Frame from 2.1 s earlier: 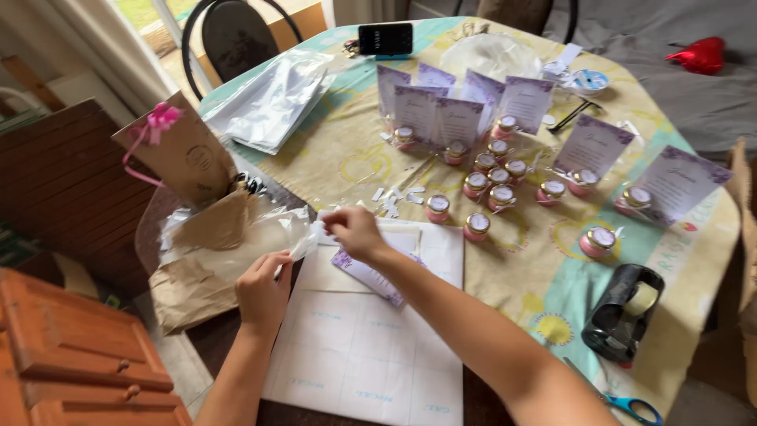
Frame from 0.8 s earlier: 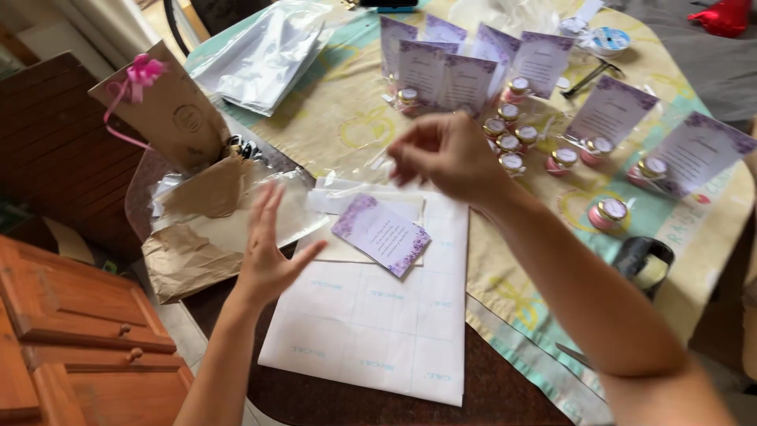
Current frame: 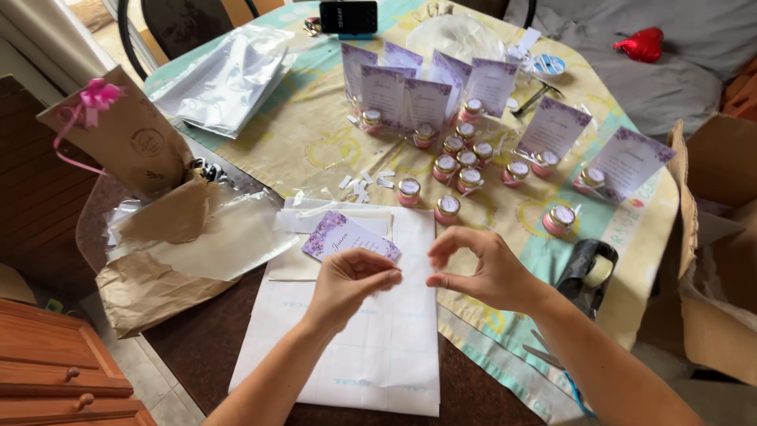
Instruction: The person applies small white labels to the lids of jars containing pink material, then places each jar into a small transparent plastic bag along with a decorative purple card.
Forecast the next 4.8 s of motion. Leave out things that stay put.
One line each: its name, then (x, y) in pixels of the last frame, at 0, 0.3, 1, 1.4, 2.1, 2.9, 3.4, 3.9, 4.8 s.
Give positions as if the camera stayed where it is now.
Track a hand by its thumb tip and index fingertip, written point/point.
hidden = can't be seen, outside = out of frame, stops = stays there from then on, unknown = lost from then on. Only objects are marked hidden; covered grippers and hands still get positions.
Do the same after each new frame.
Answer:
small transparent plastic bag: (408, 314) (407, 317) (410, 328) (400, 329) (377, 322) (290, 320) (304, 317) stops
purple floral card: (351, 240) (351, 240) (351, 240) (351, 240) (351, 240) (350, 247) (408, 326) stops
left hand: (402, 276)/(394, 263) (403, 276)/(393, 263) (397, 268)/(399, 258) (399, 284)/(403, 271) (383, 289)/(377, 285) (288, 281)/(283, 280) (302, 271)/(291, 272) (301, 261)/(298, 251) (306, 257)/(307, 246)
right hand: (426, 279)/(427, 257) (416, 273)/(421, 270) (428, 283)/(436, 282) (414, 285)/(415, 287) (433, 295)/(424, 280) (393, 246)/(398, 244) (402, 383)/(417, 375) (382, 189)/(388, 181) (391, 184)/(385, 177)

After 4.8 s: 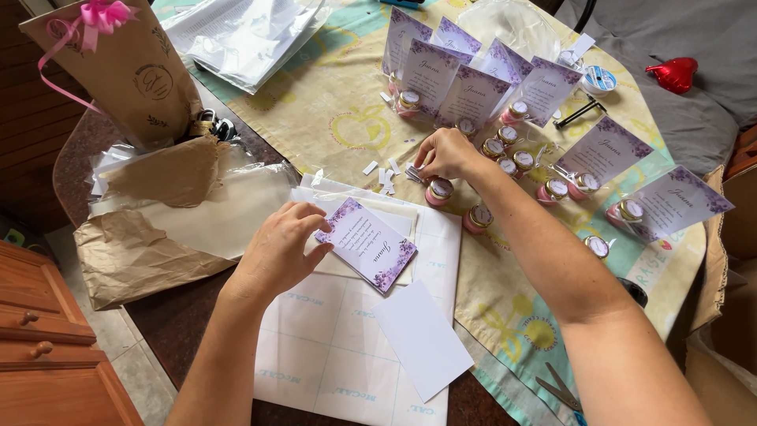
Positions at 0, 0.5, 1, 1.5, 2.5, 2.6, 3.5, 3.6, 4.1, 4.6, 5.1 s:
small white label: (415, 174) (423, 156) (468, 315) (491, 371) (489, 385) stops
left hand: (323, 248)/(326, 236) (330, 226)/(335, 216) (465, 326)/(465, 304) (486, 380)/(493, 365) (481, 387)/(490, 376) stops
right hand: (420, 179)/(415, 170) (426, 160)/(425, 152) (465, 323)/(476, 322) (492, 380)/(499, 364) (493, 391)/(498, 382) stops

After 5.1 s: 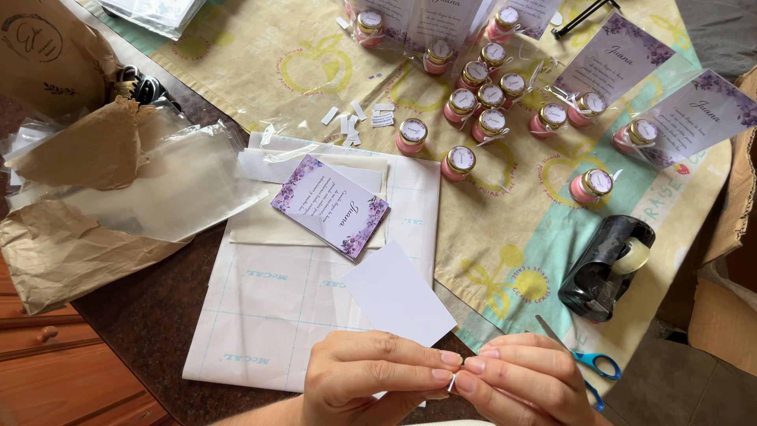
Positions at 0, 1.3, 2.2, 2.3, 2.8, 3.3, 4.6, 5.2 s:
small white label: (452, 382) (459, 391) (459, 392) (459, 392) (460, 393) (460, 391) (445, 359) (445, 359)
left hand: (439, 390)/(447, 376) (433, 406)/(455, 389) (435, 406)/(454, 392) (434, 406)/(455, 393) (438, 410)/(454, 394) (433, 408)/(455, 391) (437, 368)/(440, 357) (436, 366)/(439, 355)
right hand: (461, 380)/(462, 375) (469, 398)/(466, 383) (468, 401)/(469, 385) (469, 399)/(467, 385) (466, 401)/(469, 387) (468, 399)/(469, 386) (455, 367)/(455, 355) (454, 367)/(456, 355)

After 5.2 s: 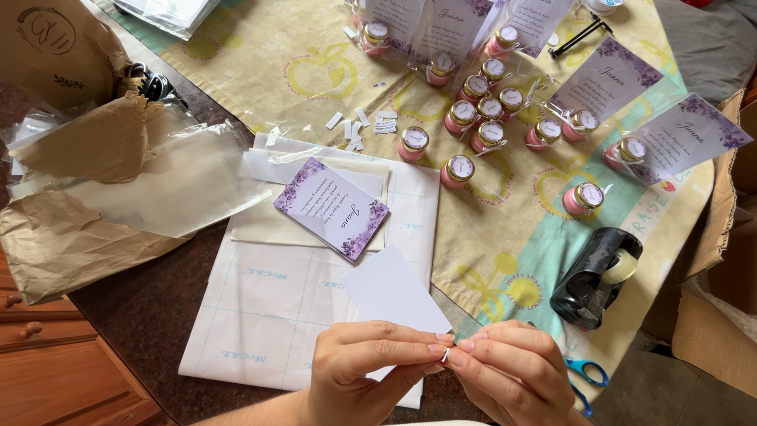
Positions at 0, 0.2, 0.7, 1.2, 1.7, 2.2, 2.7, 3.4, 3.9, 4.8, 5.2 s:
small white label: (446, 355) (445, 354) (446, 358) (447, 357) (447, 356) (447, 358) (447, 358) (447, 359) (447, 359) (444, 350) (453, 376)
left hand: (437, 362)/(441, 350) (439, 361)/(442, 349) (438, 365)/(442, 353) (439, 366)/(443, 354) (438, 363)/(442, 352) (438, 365)/(443, 354) (438, 364)/(443, 353) (436, 366)/(442, 356) (436, 366)/(443, 356) (438, 363)/(438, 349) (428, 388)/(448, 375)

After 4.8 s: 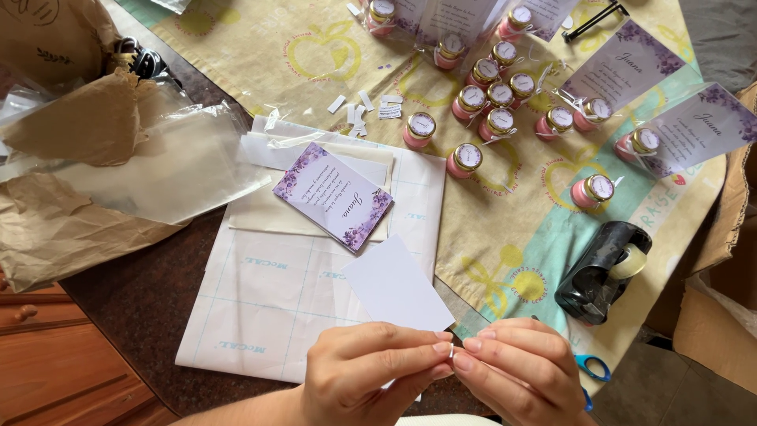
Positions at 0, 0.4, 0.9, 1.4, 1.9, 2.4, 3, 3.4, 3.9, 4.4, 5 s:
small white label: (452, 351) (462, 380) (461, 379) (460, 378) (460, 377) (451, 362) (414, 272) (418, 297) (438, 321) (428, 336) (429, 339)
left hand: (446, 366)/(447, 352) (437, 394)/(458, 380) (433, 396)/(458, 380) (435, 393)/(458, 380) (435, 391)/(457, 378) (446, 375)/(446, 360) (407, 278)/(408, 250) (409, 282)/(410, 252) (394, 376)/(399, 356) (420, 411)/(418, 339) (426, 421)/(416, 338)
right hand: (455, 359)/(463, 354) (464, 380)/(471, 367) (466, 383)/(469, 371) (466, 381)/(469, 374) (466, 379)/(468, 371) (446, 380)/(457, 366) (494, 266)/(495, 252) (416, 305)/(423, 308) (453, 317)/(452, 320) (432, 326)/(436, 330) (422, 393)/(419, 335)

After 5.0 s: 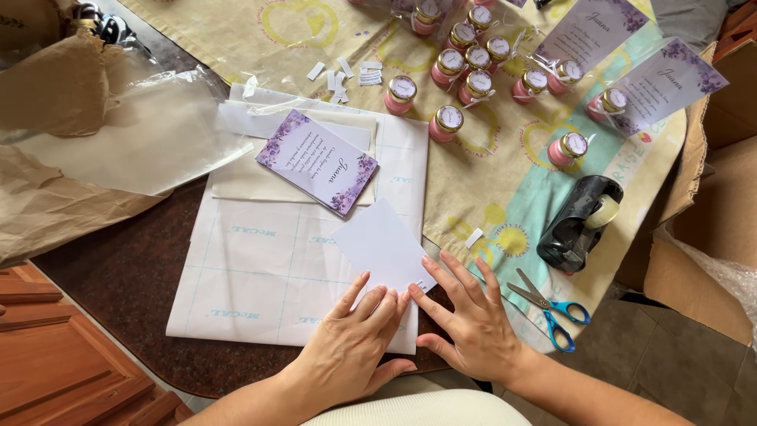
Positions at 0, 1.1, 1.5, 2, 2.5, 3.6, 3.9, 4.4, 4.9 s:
small transparent plastic bag: (267, 247) (267, 247) (267, 247) (267, 247) (267, 247) (332, 273) (377, 274) (417, 265) (430, 268)
purple floral card: (384, 252) (384, 252) (384, 252) (384, 252) (398, 275) (445, 213) stops
small white label: (420, 286) (413, 291) (413, 291) (413, 291) (417, 311) hidden hidden hidden hidden
left hand: (420, 365)/(407, 290) (340, 309)/(339, 295) (330, 303)/(335, 295) (371, 329)/(368, 286) (370, 330)/(370, 294) (357, 368)/(375, 359) (349, 231)/(332, 192) (409, 229)/(399, 215) (431, 239)/(422, 237)
right hand: (416, 340)/(409, 288) (479, 231)/(482, 236) (359, 56)/(359, 61) (390, 186)/(383, 179) (385, 225)/(385, 222) (339, 258)/(338, 260) (398, 248)/(388, 247) (450, 260)/(456, 213) (465, 238)/(467, 243)

